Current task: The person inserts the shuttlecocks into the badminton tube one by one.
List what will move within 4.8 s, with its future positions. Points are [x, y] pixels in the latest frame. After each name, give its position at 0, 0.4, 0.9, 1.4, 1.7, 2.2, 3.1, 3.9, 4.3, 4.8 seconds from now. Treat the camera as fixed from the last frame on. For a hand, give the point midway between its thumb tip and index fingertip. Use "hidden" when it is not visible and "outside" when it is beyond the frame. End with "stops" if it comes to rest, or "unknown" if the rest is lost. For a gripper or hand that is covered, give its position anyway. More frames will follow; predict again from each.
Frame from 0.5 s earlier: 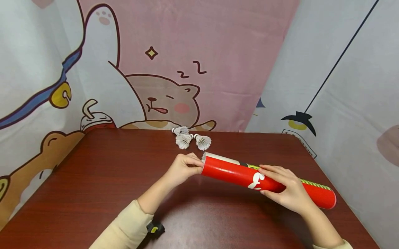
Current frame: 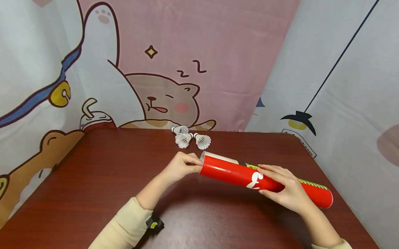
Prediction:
white shuttlecock: [184, 140] [184, 140] [184, 140] [185, 140] [185, 140] [183, 141] [181, 138] [187, 153] [194, 158] [199, 161]
left hand: [208, 168] [191, 146] [182, 136] [181, 137] [182, 137] [180, 138] [177, 135] [184, 146] [192, 151] [201, 155]

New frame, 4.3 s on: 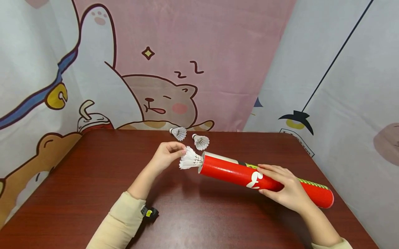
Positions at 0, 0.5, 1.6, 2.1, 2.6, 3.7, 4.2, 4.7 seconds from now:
left hand: [190, 152] [199, 156] [207, 165] [206, 161] [200, 148] [201, 141] [199, 140] [194, 141]

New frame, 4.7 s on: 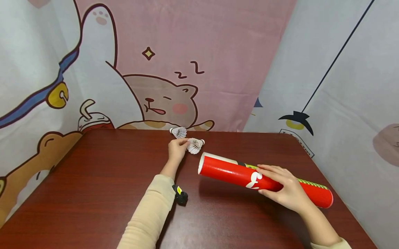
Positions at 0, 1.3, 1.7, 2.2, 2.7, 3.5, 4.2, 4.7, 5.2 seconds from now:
white shuttlecock: [195, 145] [188, 142] [187, 148] [187, 154] [192, 162] [196, 169] hidden hidden hidden
left hand: [194, 141] [184, 138] [183, 143] [184, 148] [192, 155] [202, 161] [207, 167] [206, 162] [205, 162]

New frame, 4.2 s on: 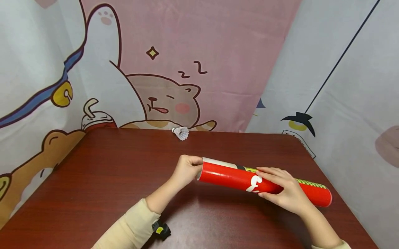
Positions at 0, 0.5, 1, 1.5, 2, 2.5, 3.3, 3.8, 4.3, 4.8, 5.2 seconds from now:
left hand: [209, 167] [209, 162] [208, 161] [206, 155] [190, 137] [186, 131] [182, 131] [181, 132] [176, 134] stops

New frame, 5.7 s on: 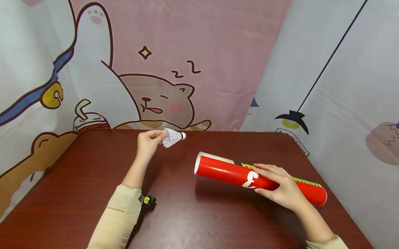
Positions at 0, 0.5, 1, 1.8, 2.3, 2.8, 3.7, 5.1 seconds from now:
white shuttlecock: [173, 137] [174, 144] [181, 154] [189, 166] [191, 169] [192, 171] hidden hidden
left hand: [170, 133] [170, 140] [178, 148] [192, 161] [196, 164] [199, 166] [201, 167] [179, 155]

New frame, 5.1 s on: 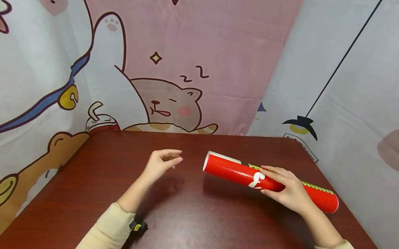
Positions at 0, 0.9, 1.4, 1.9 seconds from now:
red badminton tube: [269, 181] [278, 181] stops
left hand: [186, 157] [171, 156] stops

